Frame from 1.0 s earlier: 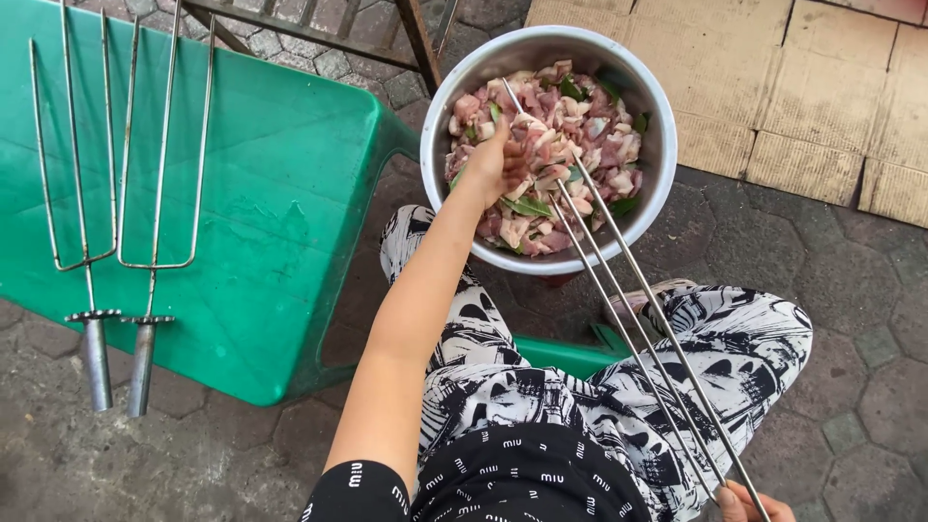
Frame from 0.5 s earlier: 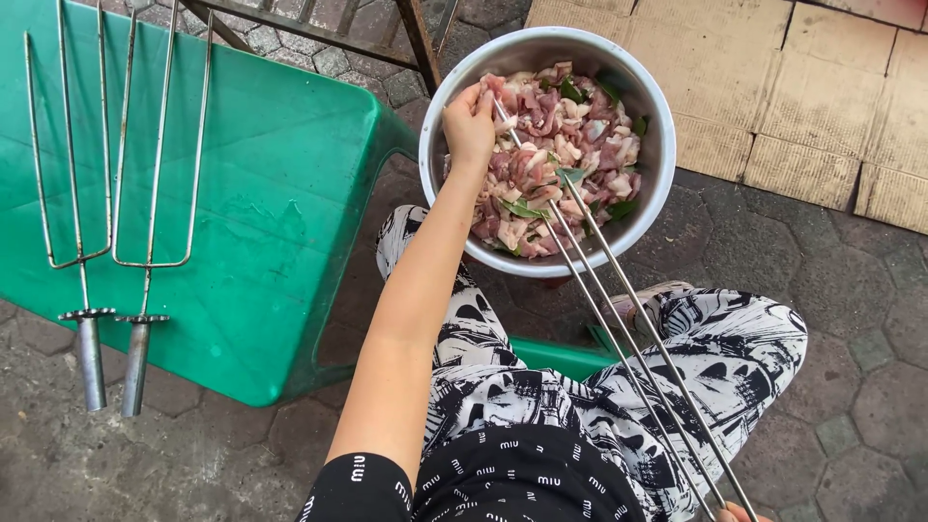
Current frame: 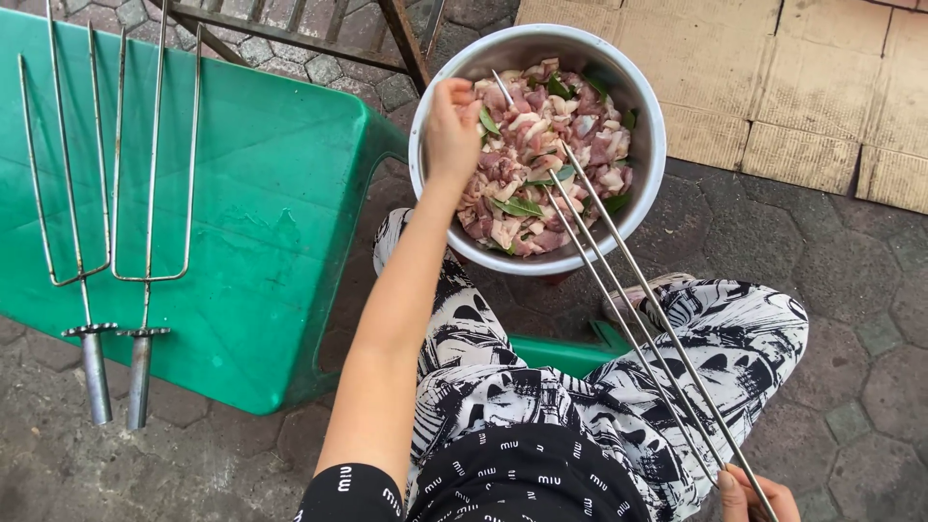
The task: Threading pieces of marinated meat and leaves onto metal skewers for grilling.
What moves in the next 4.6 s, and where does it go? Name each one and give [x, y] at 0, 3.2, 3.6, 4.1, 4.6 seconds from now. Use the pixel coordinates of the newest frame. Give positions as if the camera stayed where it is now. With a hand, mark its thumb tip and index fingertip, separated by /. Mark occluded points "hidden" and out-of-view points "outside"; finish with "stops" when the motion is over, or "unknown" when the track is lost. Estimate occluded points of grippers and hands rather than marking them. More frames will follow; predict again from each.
stack of marinated meat pieces: [534, 138] [534, 138] [519, 179] [520, 149] [626, 266]
left hand: [484, 107]/[477, 96] [452, 93]/[457, 80] [536, 123]/[550, 112] [542, 93]/[559, 103] [639, 188]/[643, 207]

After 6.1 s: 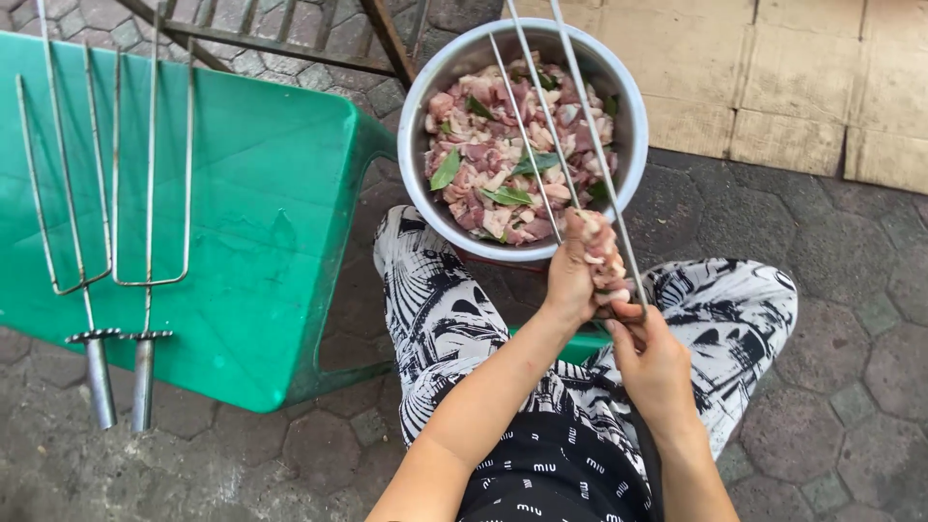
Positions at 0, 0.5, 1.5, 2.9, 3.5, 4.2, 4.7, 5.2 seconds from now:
three-pronged metal skewer: [576, 206] [623, 262] [597, 311] [603, 322] [618, 304] [586, 310] stops
stack of marinated meat pieces: [602, 258] [648, 339] [659, 427] [662, 432] [663, 416] [653, 436] [652, 425] [657, 439]
pink meat piece: hidden [512, 96] [474, 76] [488, 83] hidden hidden hidden hidden
pink meat piece: hidden hidden hidden hidden [483, 91] [459, 73] [492, 127] hidden
left hand: [572, 221]/[600, 244] [527, 115]/[526, 100] [474, 69]/[486, 66] [489, 71]/[505, 77] [499, 118]/[495, 113] [461, 72]/[466, 59] [474, 100]/[473, 96] [469, 73]/[475, 61]
right hand: [612, 326]/[619, 308] [649, 408]/[653, 381] [645, 385]/[631, 394] [643, 384]/[627, 380] [651, 391]/[629, 365] [658, 393]/[616, 383] [634, 388]/[614, 369] [653, 400]/[622, 391]

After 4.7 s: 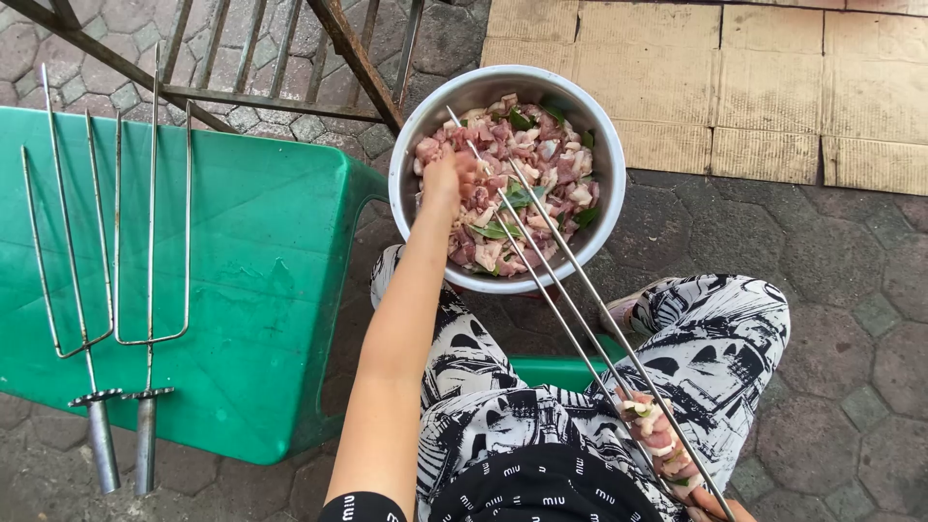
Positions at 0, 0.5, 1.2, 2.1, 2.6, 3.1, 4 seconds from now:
three-pronged metal skewer: [587, 331] [587, 337] [617, 316] [596, 341] [603, 331] [594, 340] [593, 339]
stack of marinated meat pieces: [663, 442] [668, 457] [684, 439] [678, 461] [672, 440] [673, 458] [674, 455]
pink meat piece: hidden hidden [482, 155] [449, 129] [489, 149] hidden hidden
fatty meat strip: hidden hidden hidden hidden hidden [454, 150] [442, 127]
left hand: [452, 144]/[450, 140] [445, 120]/[449, 109] [488, 161]/[485, 150] [449, 124]/[452, 111] [485, 153]/[481, 123] [459, 142]/[458, 134] [439, 116]/[453, 113]
right hand: [640, 406]/[618, 388] [659, 417]/[627, 411] [664, 404]/[643, 400] [682, 426]/[635, 415] [653, 412]/[628, 392] [656, 415]/[626, 410] [679, 413]/[628, 407]

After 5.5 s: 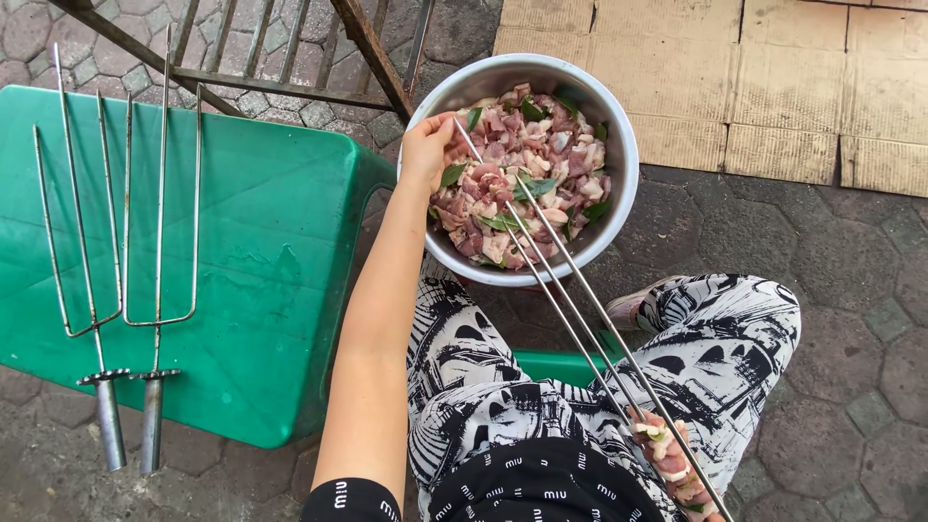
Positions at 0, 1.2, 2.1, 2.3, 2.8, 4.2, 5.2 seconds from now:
three-pronged metal skewer: [597, 341] [599, 345] [608, 330] [602, 333] [624, 325] [577, 333] hidden
stack of marinated meat pieces: [671, 461] [673, 461] [680, 450] [681, 454] [692, 449] [642, 446] hidden
fatty meat strip: [450, 125] [454, 121] [502, 149] [495, 157] [530, 147] hidden hidden
green leaf: [452, 174] [452, 174] [449, 144] [449, 125] [488, 133] hidden hidden
left hand: [447, 121]/[455, 122] [446, 118]/[452, 108] [451, 141]/[453, 136] [449, 118]/[455, 112] [495, 123]/[504, 118] [461, 126]/[473, 124] [451, 128]/[459, 151]
right hand: [674, 420]/[628, 411] [659, 434]/[627, 410] [662, 415]/[636, 395] [661, 417]/[634, 400] [665, 406]/[655, 406] [680, 511]/[689, 493] unknown

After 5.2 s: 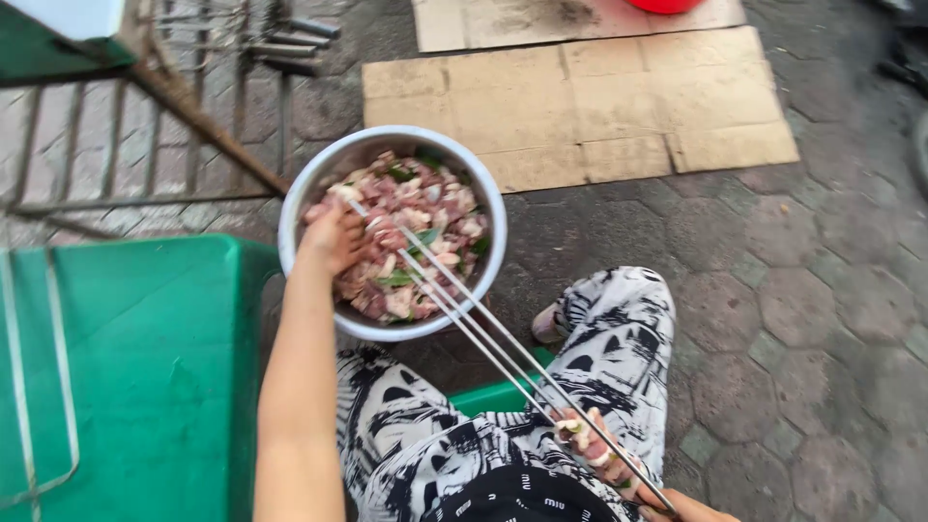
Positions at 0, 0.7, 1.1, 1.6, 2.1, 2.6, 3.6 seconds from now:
three-pronged metal skewer: hidden [542, 360] [570, 337] [565, 342] [540, 369] [539, 361] [539, 369]
pale meat chunk: [342, 196] [366, 188] [446, 181] [456, 182] hidden hidden hidden
pale meat chunk: hidden hidden hidden [418, 219] [350, 193] [370, 190] [351, 191]
left hand: [342, 199]/[355, 219] [356, 179]/[359, 176] [435, 198]/[434, 186] [437, 256]/[423, 247] [350, 188]/[352, 182] [364, 193]/[369, 185] [338, 180]/[346, 177]

